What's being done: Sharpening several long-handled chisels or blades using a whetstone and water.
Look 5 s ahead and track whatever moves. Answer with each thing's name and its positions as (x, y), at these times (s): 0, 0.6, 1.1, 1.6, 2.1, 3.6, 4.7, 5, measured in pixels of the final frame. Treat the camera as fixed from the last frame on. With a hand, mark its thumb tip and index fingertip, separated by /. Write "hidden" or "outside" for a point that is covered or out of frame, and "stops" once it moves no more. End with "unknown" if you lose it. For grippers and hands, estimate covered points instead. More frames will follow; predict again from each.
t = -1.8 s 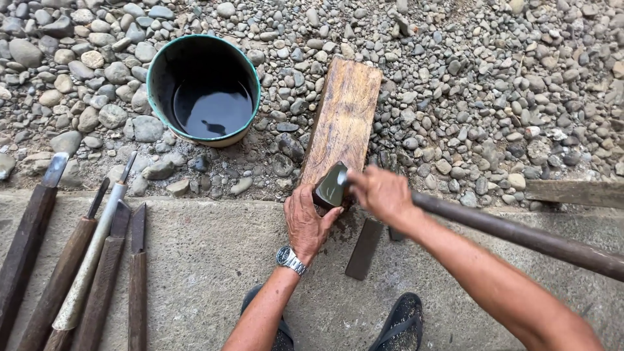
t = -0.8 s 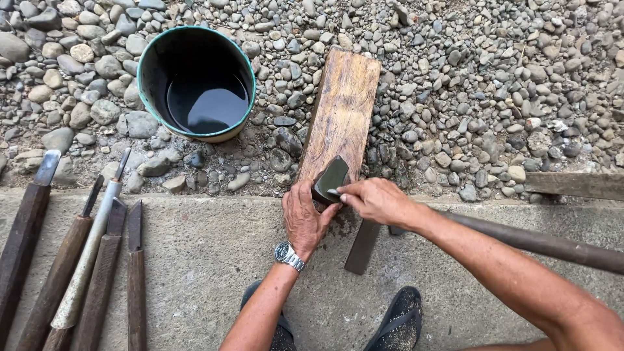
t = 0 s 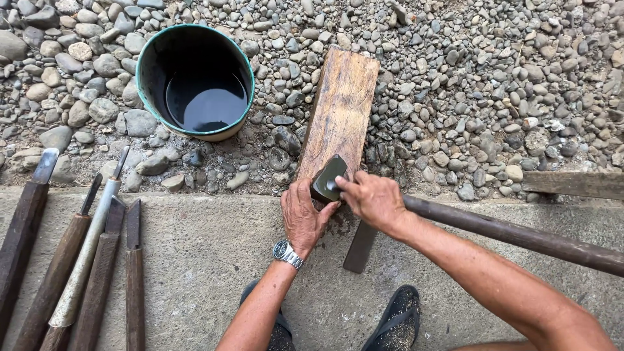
long chisel with dark round handle: (492, 227) (500, 229) (496, 212) (492, 220) (498, 228) (495, 219) (494, 227) (493, 226)

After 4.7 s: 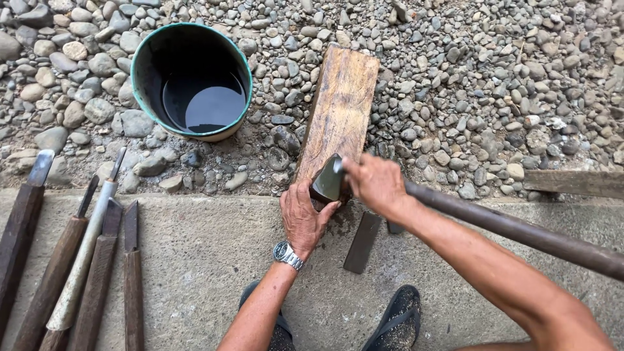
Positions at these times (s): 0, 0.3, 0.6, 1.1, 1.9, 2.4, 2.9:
long chisel with dark round handle: (497, 225) (496, 223) (500, 229) (497, 217) (412, 248) (420, 257) (392, 253)
left hand: (337, 204)/(309, 178) (337, 203)/(309, 178) (338, 203)/(311, 178) (338, 205)/(308, 178) (332, 214)/(335, 206) (309, 210)/(310, 199) (302, 196)/(293, 185)
right hand: (347, 176)/(345, 170) (345, 175)/(345, 174) (345, 177)/(344, 174) (356, 154)/(355, 150) (352, 204)/(348, 221) (330, 206)/(326, 214) (328, 202)/(323, 208)

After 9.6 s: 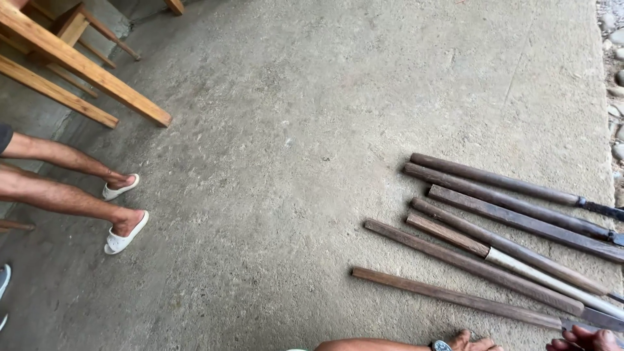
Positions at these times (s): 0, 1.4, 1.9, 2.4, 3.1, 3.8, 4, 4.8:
narrow gouge with brown wooden handle: (517, 251) (517, 251) (481, 185) (517, 223) (483, 346) (493, 343) outside outside
left hand: outside/(504, 344) (524, 211)/(528, 196) (525, 199)/(539, 186) (565, 256)/(591, 242) outside outside outside outside
right hand: outside/(599, 330) outside outside outside outside outside outside outside

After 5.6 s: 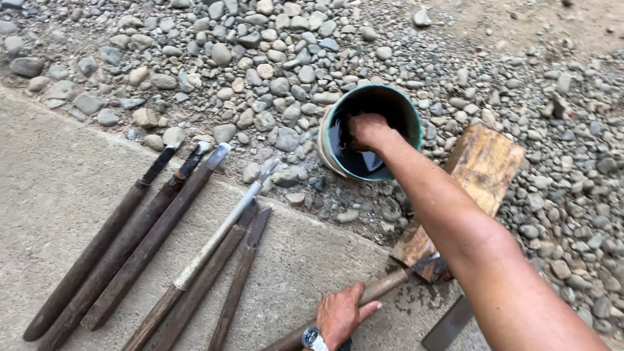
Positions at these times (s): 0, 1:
left hand: (380, 306)/(360, 295) (375, 295)/(355, 285)
right hand: (354, 142)/(352, 129) (426, 204)/(413, 201)

